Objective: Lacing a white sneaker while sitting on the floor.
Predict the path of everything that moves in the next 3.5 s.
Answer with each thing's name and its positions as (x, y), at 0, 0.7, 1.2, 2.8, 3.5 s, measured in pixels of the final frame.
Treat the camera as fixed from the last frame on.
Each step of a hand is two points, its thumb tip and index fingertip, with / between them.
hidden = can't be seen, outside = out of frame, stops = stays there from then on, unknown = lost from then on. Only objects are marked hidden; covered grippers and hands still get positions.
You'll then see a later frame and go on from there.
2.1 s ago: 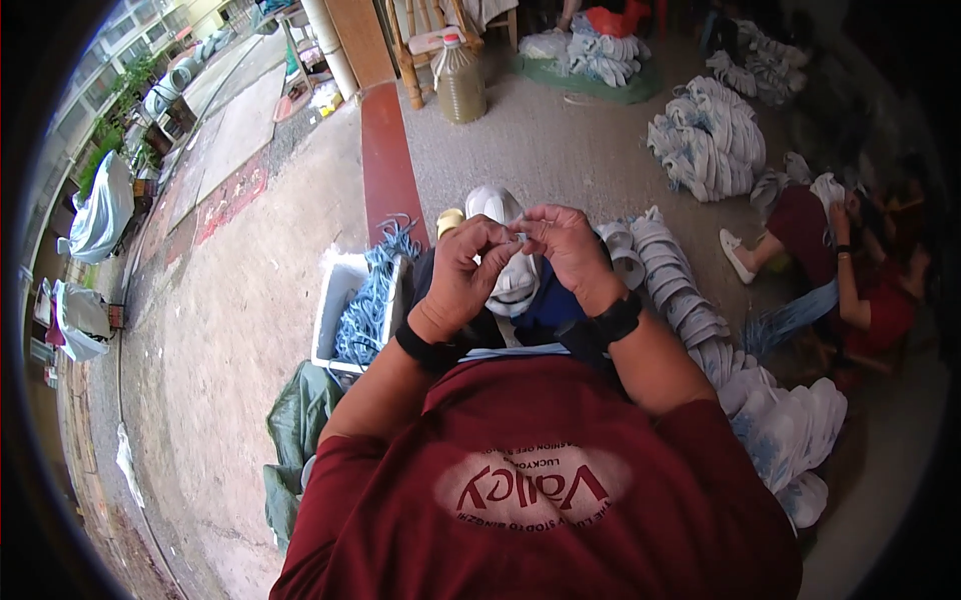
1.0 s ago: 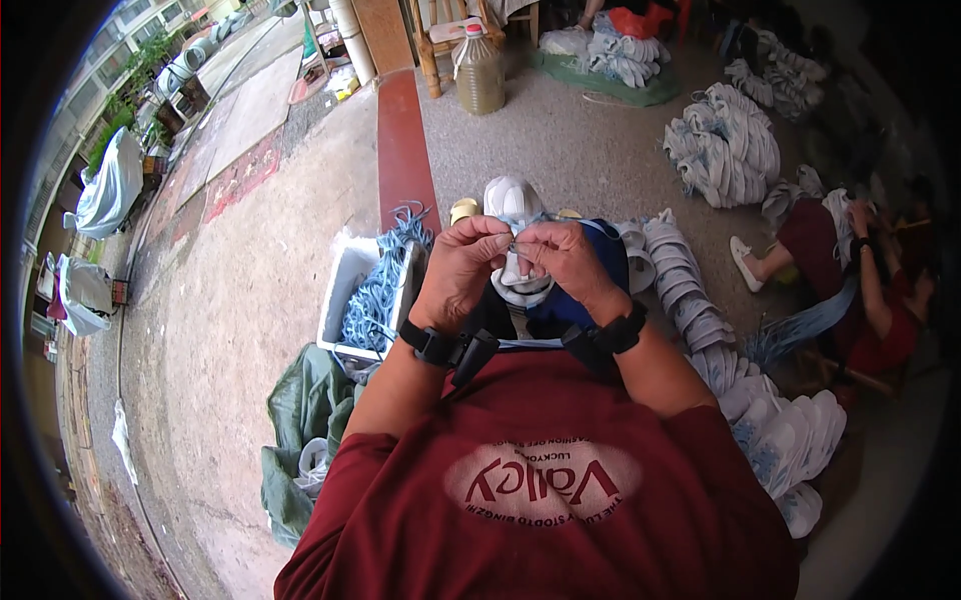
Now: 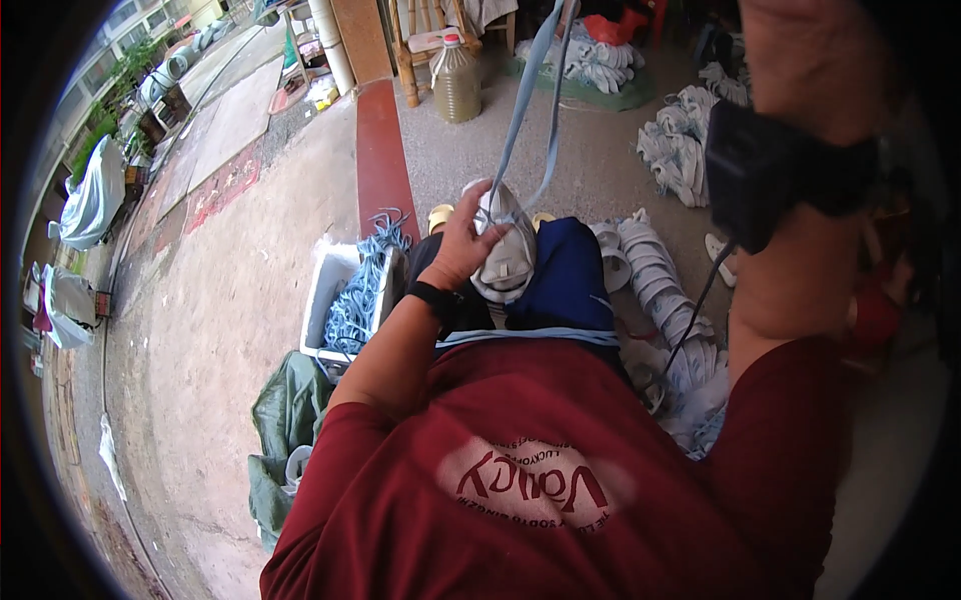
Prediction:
light blue shoelace: (522, 120) (501, 291) (501, 284) (491, 328) (476, 259)
left hand: (513, 215)/(504, 194) (536, 284)/(522, 283) (538, 278)/(527, 283) (583, 346)/(568, 328) (382, 322)/(377, 325)
right hand: outside (520, 228)/(518, 221) (518, 212)/(518, 208) (518, 283)/(522, 273) (658, 290)/(662, 281)

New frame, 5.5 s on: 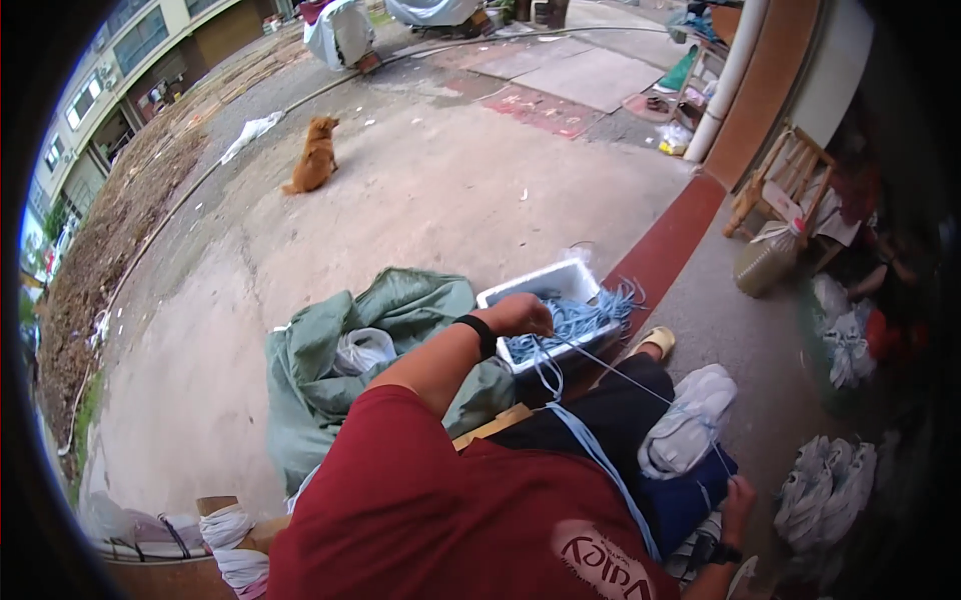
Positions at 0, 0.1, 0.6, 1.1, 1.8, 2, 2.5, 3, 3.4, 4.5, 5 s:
light blue shoelace: (653, 393) (652, 399) (639, 403) (635, 408) (639, 407) (643, 411) (694, 416) (697, 416) (698, 418) (693, 411) (677, 391)
left hand: (558, 338)/(556, 333) (530, 333)/(529, 328) (445, 338)/(446, 336) (383, 331)/(382, 331) (395, 347)/(386, 347) (433, 348)/(425, 354) (613, 386)/(606, 393) (677, 400)/(667, 400) (675, 400)/(668, 405) (688, 425)/(678, 429) (696, 434)/(692, 431)
right hand: (729, 480)/(730, 479) (732, 495)/(732, 495) (723, 565)/(723, 566) (701, 560)/(698, 559) (723, 499)/(713, 502) (726, 478)/(716, 482) (710, 536)/(710, 539) (714, 435)/(716, 438) (716, 433)/(718, 437) (705, 434)/(709, 441) (701, 437)/(705, 436)

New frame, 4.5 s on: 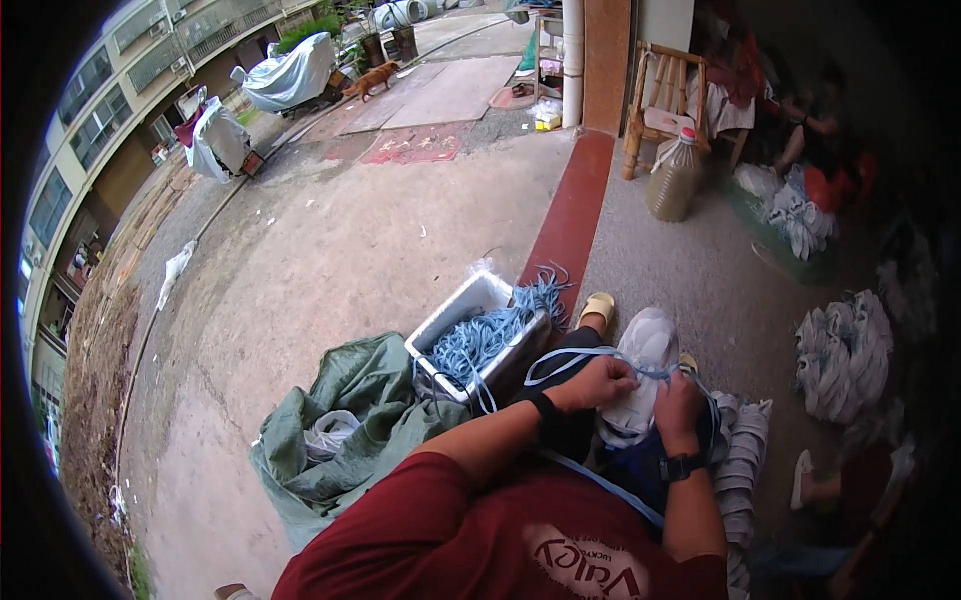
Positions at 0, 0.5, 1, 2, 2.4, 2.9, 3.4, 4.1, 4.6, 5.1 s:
light blue shoelace: (638, 367) (615, 355) (612, 355) (635, 364) (631, 366) (597, 334) (601, 349) (598, 351) (661, 382) (660, 390)
left hand: (636, 384)/(629, 392) (654, 387)/(649, 385) (661, 393)/(658, 392) (618, 374)/(614, 382) (629, 368)/(625, 368) (629, 358)/(627, 357) (640, 370)/(630, 368) (629, 378)/(630, 373) (639, 359)/(632, 362) (583, 368)/(576, 368)
right hand: (665, 382)/(673, 386) (665, 385)/(669, 382) (667, 383)/(666, 386) (660, 375)/(660, 372) (637, 384)/(643, 368) (640, 378)/(645, 374) (648, 376)/(645, 374) (636, 384)/(642, 381) (729, 430)/(715, 439) (776, 461)/(770, 473)

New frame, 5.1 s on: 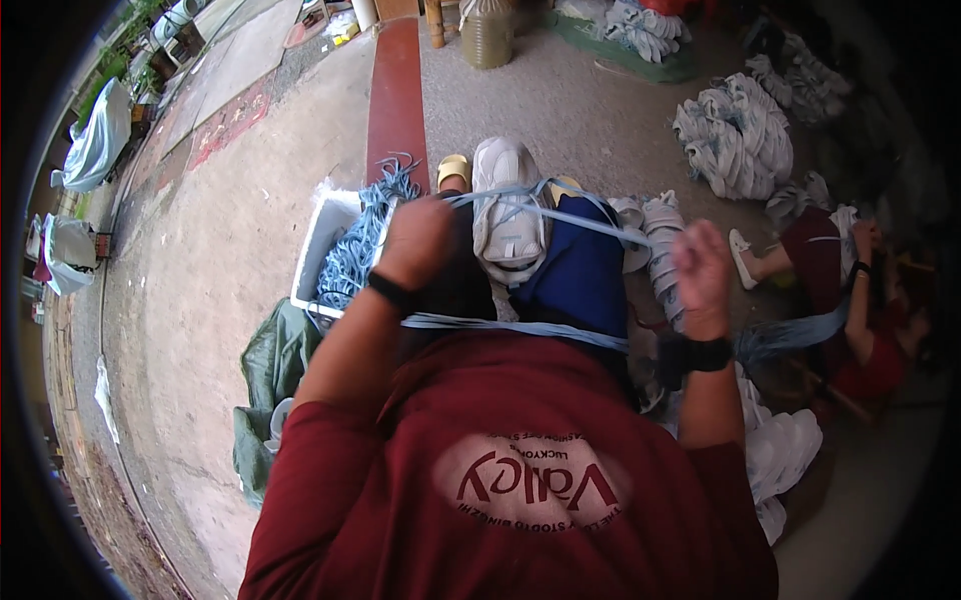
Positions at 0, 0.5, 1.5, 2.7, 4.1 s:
light blue shoelace: (526, 204) (548, 245) (509, 200) (507, 196) (535, 199)
left hand: (440, 224)/(434, 228) (525, 203)/(523, 204) (452, 207)/(454, 199) (476, 179)/(477, 179) (493, 201)/(474, 210)
right hand: (697, 228)/(699, 244) (696, 319)/(689, 334) (567, 200)/(568, 191) (537, 195)/(537, 198) (623, 199)/(631, 189)

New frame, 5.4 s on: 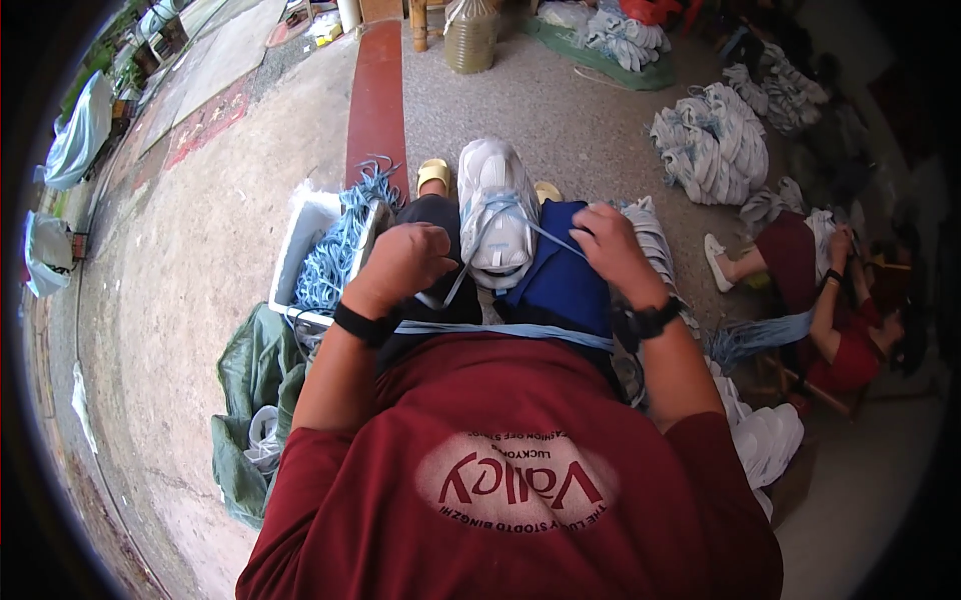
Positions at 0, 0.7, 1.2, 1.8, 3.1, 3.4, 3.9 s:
light blue shoelace: (503, 206) (483, 212) (490, 208) (498, 205) (495, 204) (517, 202) (498, 203)
left hand: (449, 261)/(438, 251) (460, 264)/(454, 259) (458, 261)/(455, 253) (435, 217)/(431, 216) (224, 374)/(230, 379) (267, 346)/(266, 359) (454, 228)/(452, 237)
right hand: (576, 231)/(583, 230) (515, 201)/(511, 201) (526, 216)/(515, 212) (560, 214)/(557, 215) (774, 351)/(772, 358) (743, 333)/(749, 336) (528, 207)/(535, 209)

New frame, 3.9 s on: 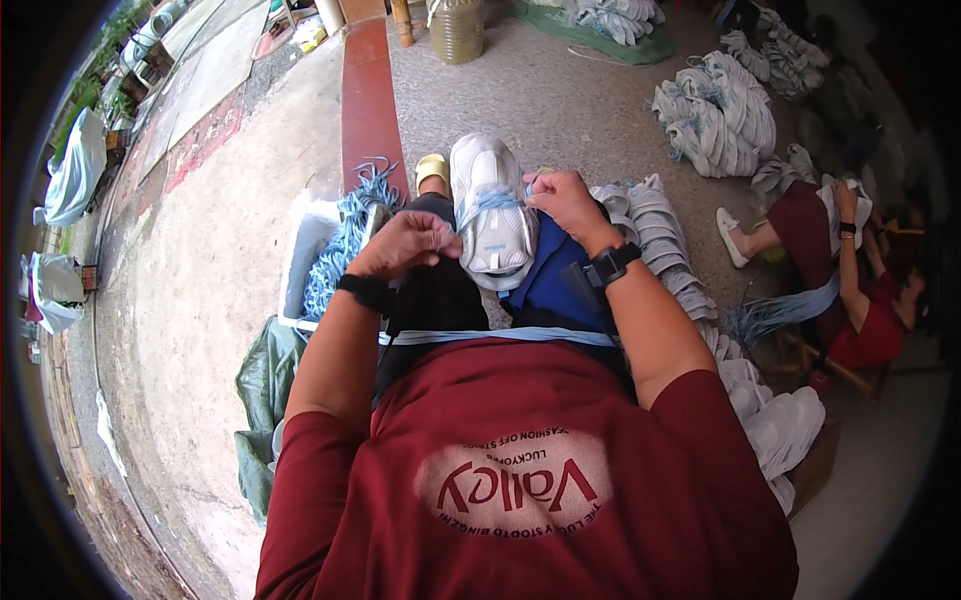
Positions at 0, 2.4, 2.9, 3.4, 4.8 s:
white sneaker: (493, 211) (508, 200) (486, 199) (480, 202) (478, 205)
light blue shoelace: (494, 201) (487, 195) (467, 207) (476, 200) (472, 201)
left hand: (450, 232)/(448, 241) (526, 216)/(523, 207) (429, 202)/(429, 207) (471, 201)/(468, 200) (472, 208)/(469, 209)
right hand: (526, 202)/(534, 203) (539, 208)/(540, 207) (488, 210)/(491, 213) (492, 218)/(493, 207) (487, 210)/(487, 203)

